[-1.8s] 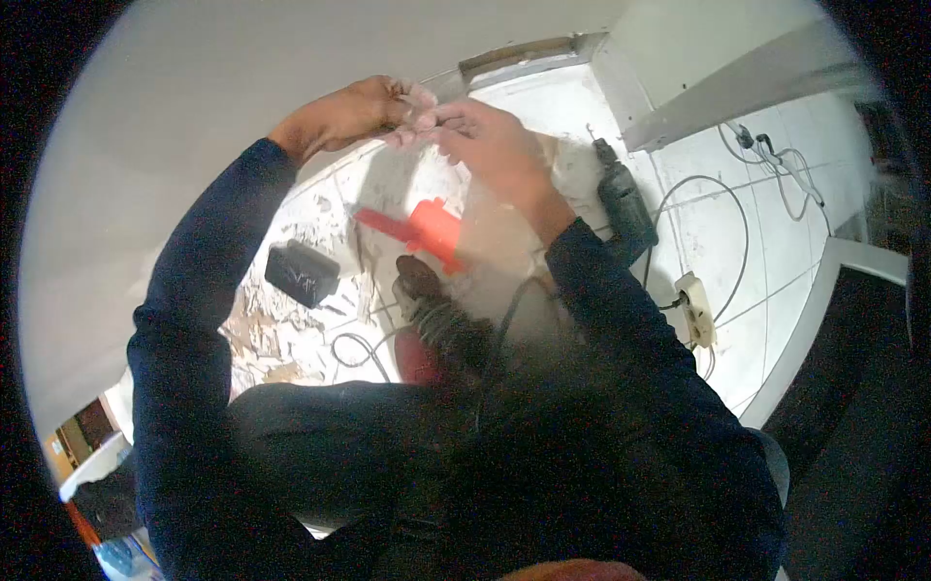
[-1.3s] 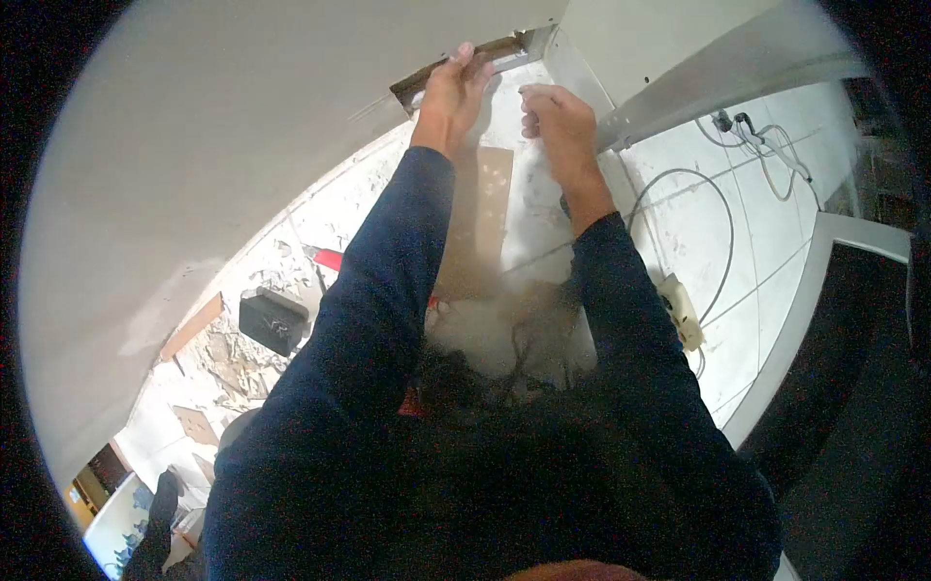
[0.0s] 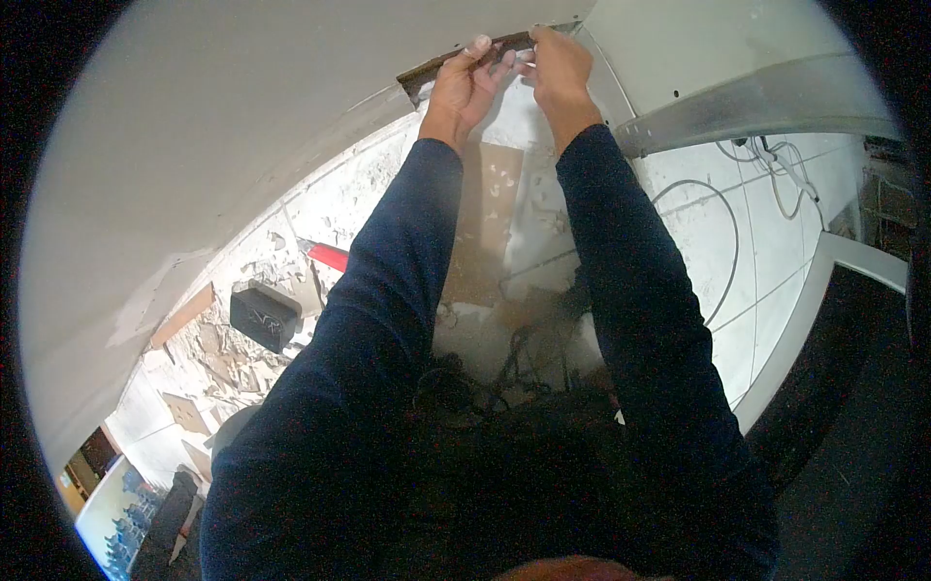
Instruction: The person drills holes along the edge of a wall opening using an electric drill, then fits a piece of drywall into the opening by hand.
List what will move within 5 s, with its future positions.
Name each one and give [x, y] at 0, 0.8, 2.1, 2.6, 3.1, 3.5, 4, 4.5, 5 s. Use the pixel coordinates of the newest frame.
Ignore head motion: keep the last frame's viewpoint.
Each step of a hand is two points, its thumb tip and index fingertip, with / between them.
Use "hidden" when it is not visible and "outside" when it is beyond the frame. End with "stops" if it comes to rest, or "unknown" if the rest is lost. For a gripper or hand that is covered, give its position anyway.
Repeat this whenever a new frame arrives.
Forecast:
small dark screw: [529, 36] [538, 32] [496, 44] [493, 44] [500, 47] [496, 52] [491, 43] [492, 44] [484, 46]
left hand: [483, 43]/[483, 40] [483, 42]/[483, 39] [479, 43]/[488, 39] [484, 49]/[483, 43] [483, 52]/[490, 49] [471, 57]/[479, 51] [481, 49]/[483, 44] stops
right hand: [530, 32]/[527, 34] [543, 25]/[541, 32] [506, 43]/[511, 44] [502, 40]/[514, 43] [505, 50]/[507, 50] [513, 46]/[508, 50] [499, 43]/[509, 39] stops

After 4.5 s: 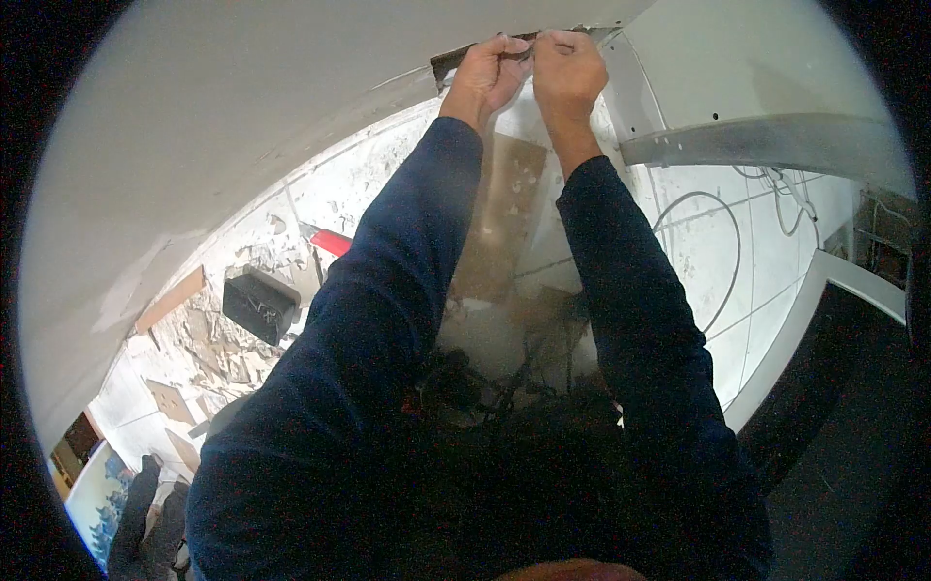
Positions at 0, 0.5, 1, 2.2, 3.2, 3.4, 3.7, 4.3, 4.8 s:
green corded electric drill: hidden hidden [599, 209] [612, 240] [599, 205] [599, 201] [597, 196] [605, 181] [602, 187]
left hand: [521, 42]/[522, 33] [517, 44]/[527, 42] [518, 44]/[523, 31] [624, 192]/[592, 192] [503, 32]/[502, 29] [507, 33]/[502, 30] [507, 35]/[503, 33] [505, 34]/[501, 31] [509, 34]/[510, 32]
right hand: [542, 37]/[552, 38] [545, 32]/[550, 33] [600, 74]/[594, 70] [643, 249]/[631, 236] [625, 219]/[584, 188] [633, 215]/[592, 185] [628, 209]/[590, 181] [627, 200]/[597, 171] [627, 204]/[599, 175]

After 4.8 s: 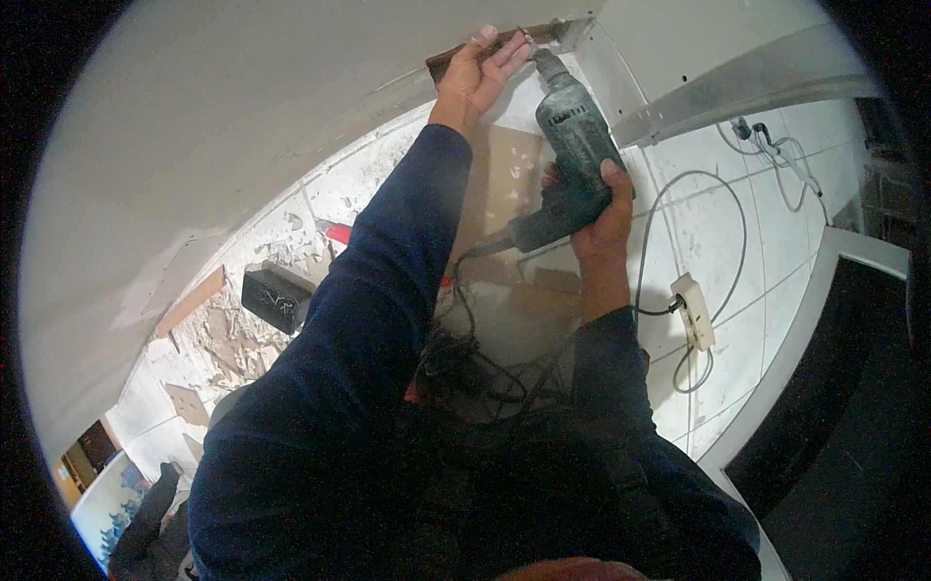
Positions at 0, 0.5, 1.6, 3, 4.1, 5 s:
green corded electric drill: [577, 147] [576, 144] [571, 137] [569, 129] stops
right hand: [608, 165]/[582, 147] [610, 161]/[582, 147] [600, 155]/[584, 144] [591, 149]/[593, 133] stops

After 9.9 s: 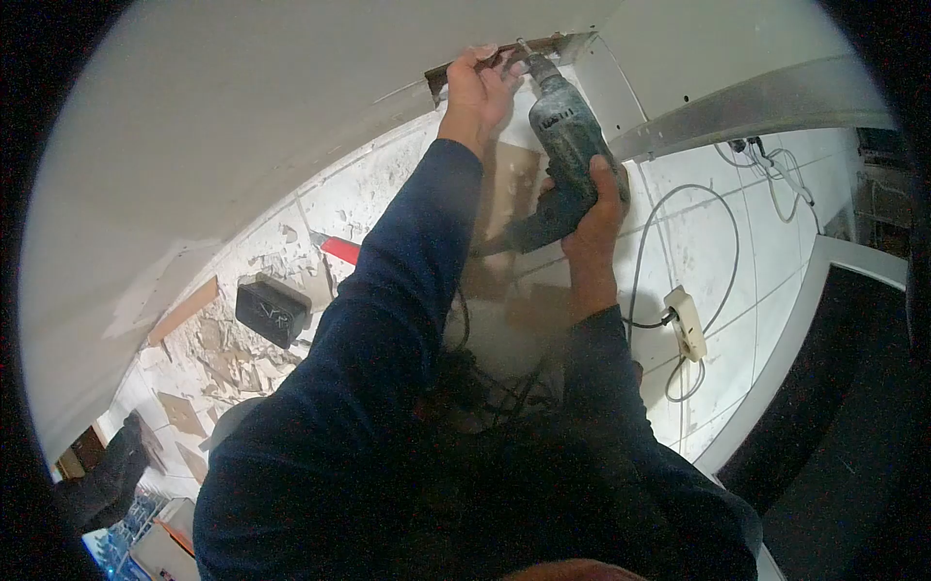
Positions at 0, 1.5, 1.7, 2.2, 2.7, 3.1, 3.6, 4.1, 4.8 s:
green corded electric drill: [572, 147] [569, 147] [571, 145] [570, 145] [571, 145] [571, 146] [569, 143] [569, 147] [593, 197]
left hand: [486, 51]/[485, 50] [544, 60]/[540, 75] [547, 56]/[567, 73] [545, 56]/[572, 74] [552, 60]/[563, 74] [552, 59]/[551, 75] [538, 59]/[568, 73] [550, 68]/[566, 84] [522, 46]/[515, 52]
right hand: [599, 161]/[594, 153] [594, 162]/[588, 150] [598, 160]/[583, 149] [602, 161]/[583, 148] [603, 159]/[582, 147] [604, 160]/[577, 146] [607, 158]/[577, 142] [605, 158]/[574, 142] [626, 213]/[601, 198]

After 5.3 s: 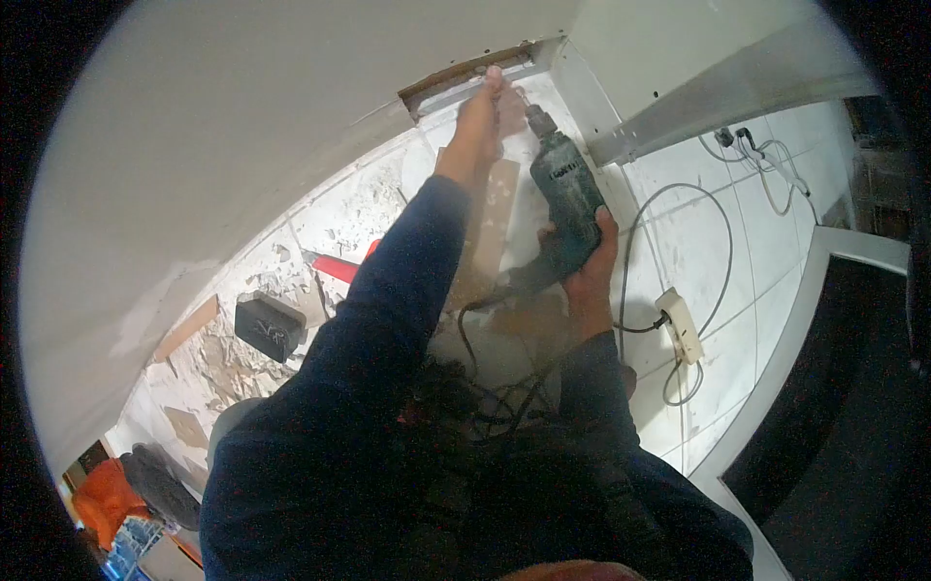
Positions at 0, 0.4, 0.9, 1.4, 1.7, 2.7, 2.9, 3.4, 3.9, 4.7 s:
green corded electric drill: [569, 192] [552, 153] [550, 153] [541, 151] [539, 150] [548, 149] stops
left hand: [500, 74]/[511, 83] [509, 78]/[539, 84] [506, 78]/[537, 84] [491, 77]/[535, 73] [503, 71]/[532, 79] [494, 75]/[535, 73] [500, 76]/[535, 73] [508, 69]/[531, 77] [501, 69]/[534, 73] [502, 76]/[503, 86]
right hand: [604, 209]/[576, 195] [588, 169]/[564, 153] [584, 169]/[561, 153] [555, 170]/[568, 154] [562, 164]/[559, 153] [582, 161]/[561, 150] [586, 155]/[560, 146] [570, 160]/[565, 149] [577, 161]/[555, 150] [584, 164]/[558, 155]

